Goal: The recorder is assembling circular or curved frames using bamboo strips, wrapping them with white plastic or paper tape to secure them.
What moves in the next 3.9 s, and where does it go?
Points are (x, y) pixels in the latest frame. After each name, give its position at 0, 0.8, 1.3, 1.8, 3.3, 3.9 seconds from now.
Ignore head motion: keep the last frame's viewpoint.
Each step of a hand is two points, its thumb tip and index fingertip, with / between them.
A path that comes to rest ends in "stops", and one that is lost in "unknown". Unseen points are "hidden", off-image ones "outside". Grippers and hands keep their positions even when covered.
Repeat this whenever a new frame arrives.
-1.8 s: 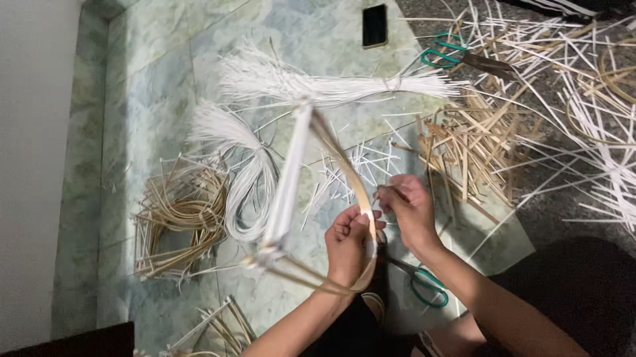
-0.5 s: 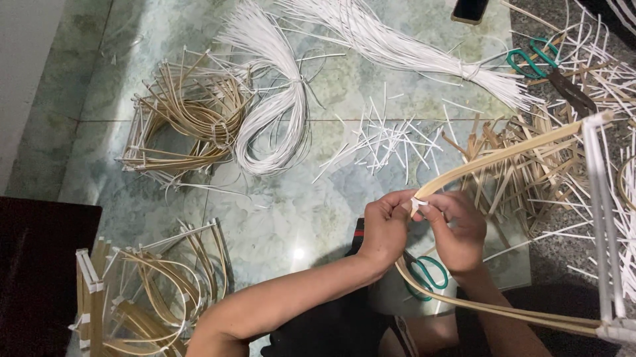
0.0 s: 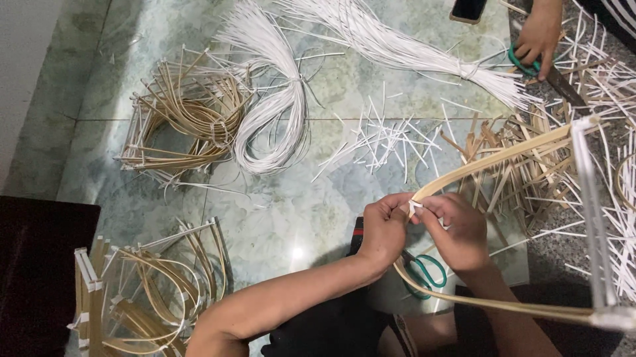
curved bamboo frame with white crossbar: (502, 226) (512, 232) (509, 232) (509, 240) (401, 182) (427, 166)
left hand: (407, 204)/(419, 196) (412, 203)/(423, 196) (411, 204)/(422, 198) (408, 205)/(420, 199) (413, 199)/(421, 167) (415, 212)/(425, 209)
right hand: (421, 211)/(423, 203) (428, 204)/(428, 199) (425, 209)/(428, 201) (423, 208)/(421, 204) (421, 278)/(415, 268) (414, 252)/(412, 249)

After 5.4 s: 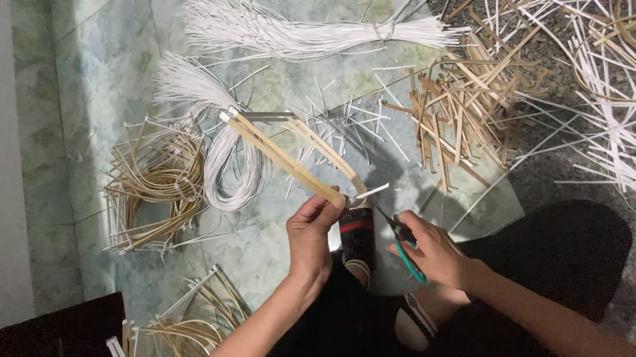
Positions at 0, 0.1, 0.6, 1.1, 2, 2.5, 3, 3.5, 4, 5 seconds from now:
curved bamboo frame with white crossbar: (293, 159) (295, 159) (299, 190) (302, 181) (314, 236) (306, 228) (305, 228) (300, 231) (296, 234) (360, 206)
green-handled scissors with short blades: (399, 241) (392, 241) (404, 242) (421, 255) stops
white wrapping strip: hidden hidden hidden hidden hidden hidden hidden hidden (512, 20) (391, 248)
left hand: (338, 202)/(336, 190) (343, 204)/(341, 192) (288, 184)/(295, 170) (307, 211)/(315, 199) (284, 253)/(289, 238) (284, 257)/(289, 244) (284, 259)/(288, 245) unknown
right hand: (390, 246)/(401, 228) (382, 245)/(395, 225) (395, 250)/(411, 235) (437, 157)/(436, 145) (474, 32)/(480, 19) outside (501, 26)/(509, 23) (482, 50)/(486, 42) (502, 22)/(508, 22) (387, 230)/(377, 224)

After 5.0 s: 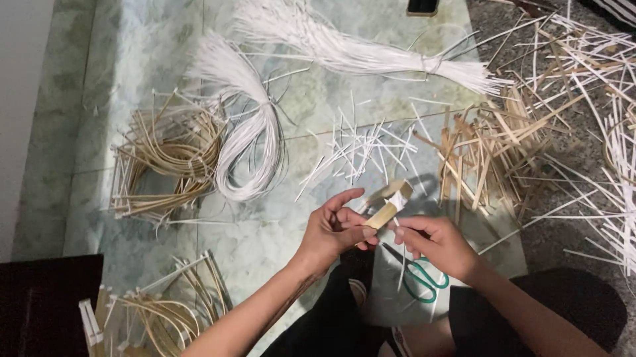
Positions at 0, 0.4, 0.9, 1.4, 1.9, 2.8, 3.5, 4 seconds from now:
curved bamboo frame with white crossbar: (383, 206) (388, 220) (380, 219) (374, 221) (384, 217) (371, 229) (368, 222) (363, 227)
white wrapping strip: (401, 256) (402, 258) (419, 258) (417, 273) (398, 259) (388, 200) (398, 282) (394, 232)
left hand: (368, 230)/(362, 193) (378, 241)/(382, 226) (386, 240)/(392, 237) (387, 246)/(393, 236) (377, 229)/(380, 231) (394, 257)/(399, 246) (381, 239)/(388, 236) (387, 253)/(393, 238)
right hand: (401, 236)/(391, 229) (397, 245)/(385, 252) (409, 238)/(408, 231) (398, 243)/(392, 232) (405, 245)/(398, 240) (403, 230)/(408, 234) (389, 235)/(381, 225) (395, 227)/(404, 229)

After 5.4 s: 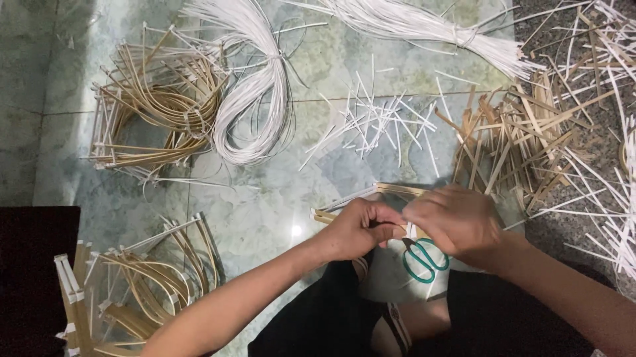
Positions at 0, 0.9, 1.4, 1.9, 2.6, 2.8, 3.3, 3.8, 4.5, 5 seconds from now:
curved bamboo frame with white crossbar: (373, 206) (375, 210) (390, 199) (379, 195) (365, 135) (404, 135) (434, 163) (370, 153) (494, 192) (485, 185)
white wrapping strip: (410, 228) (398, 187) (413, 278) (421, 196) (457, 137) (415, 193) (425, 178) (441, 154) (418, 176) (404, 179)
left hand: (401, 233)/(406, 228) (403, 235)/(413, 226) (402, 211)/(403, 215) (405, 225)/(413, 215) (380, 205)/(380, 201) (380, 202)/(373, 195) (405, 218)/(406, 212) (400, 175)/(401, 164) (391, 176)/(401, 168) (391, 178)/(402, 170)
right hand: (417, 220)/(412, 211) (409, 207)/(418, 218) (410, 234)/(410, 230) (418, 199)/(427, 200) (470, 169)/(456, 169) (424, 223)/(415, 223) (415, 206)/(411, 204) (417, 167)/(412, 169) (429, 169)/(432, 162) (415, 181)/(415, 172)

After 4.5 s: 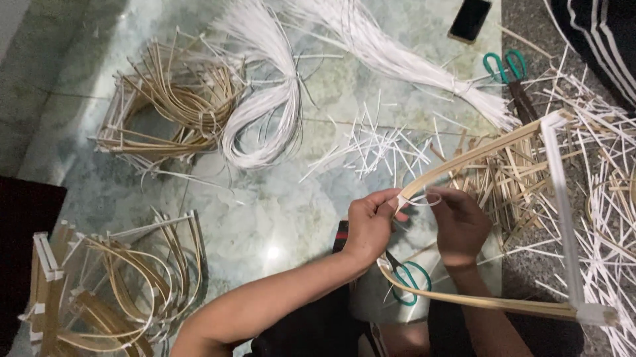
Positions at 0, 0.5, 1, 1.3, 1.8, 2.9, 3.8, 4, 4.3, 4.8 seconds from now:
curved bamboo frame with white crossbar: (487, 223) (480, 216) (482, 213) (476, 214) (493, 221) (494, 234) (493, 252) (486, 257) (465, 244) (415, 162)
white wrapping strip: (419, 201) (408, 202) (410, 202) (405, 205) (413, 204) (410, 205) (402, 218) (395, 232) (401, 193) (415, 251)
left hand: (395, 199)/(404, 193) (395, 201)/(404, 195) (395, 201)/(406, 196) (394, 203)/(404, 198) (395, 203)/(406, 196) (394, 204)/(408, 199) (393, 208)/(404, 199) (392, 212)/(403, 206) (396, 194)/(400, 179) (420, 226)/(427, 202)
right hand: (430, 196)/(434, 191) (417, 206)/(419, 197) (416, 201)/(419, 196) (410, 207)/(410, 200) (417, 201)/(417, 196) (413, 209)/(415, 202) (397, 241)/(397, 238) (377, 296)/(382, 291) (389, 299)/(387, 297) (423, 248)/(411, 247)

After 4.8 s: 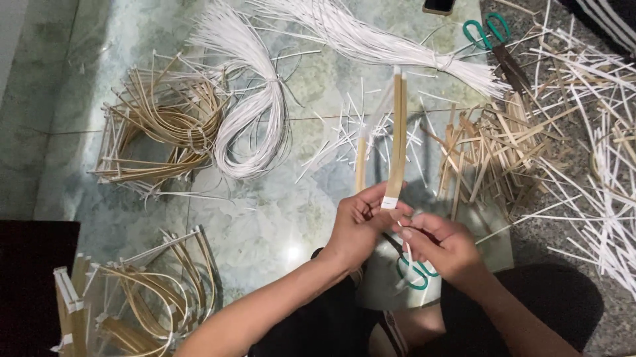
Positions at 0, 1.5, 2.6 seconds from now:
curved bamboo frame with white crossbar: (386, 149) (297, 149) (391, 201)
green-handled scissors with short blades: (411, 266) (398, 243) (428, 173)
white wrapping strip: (404, 238) (389, 179) hidden
left hand: (400, 213)/(405, 187) (337, 192)/(335, 182) (396, 235)/(413, 227)
right hand: (411, 233)/(400, 234) (390, 254)/(397, 232) (408, 183)/(419, 173)

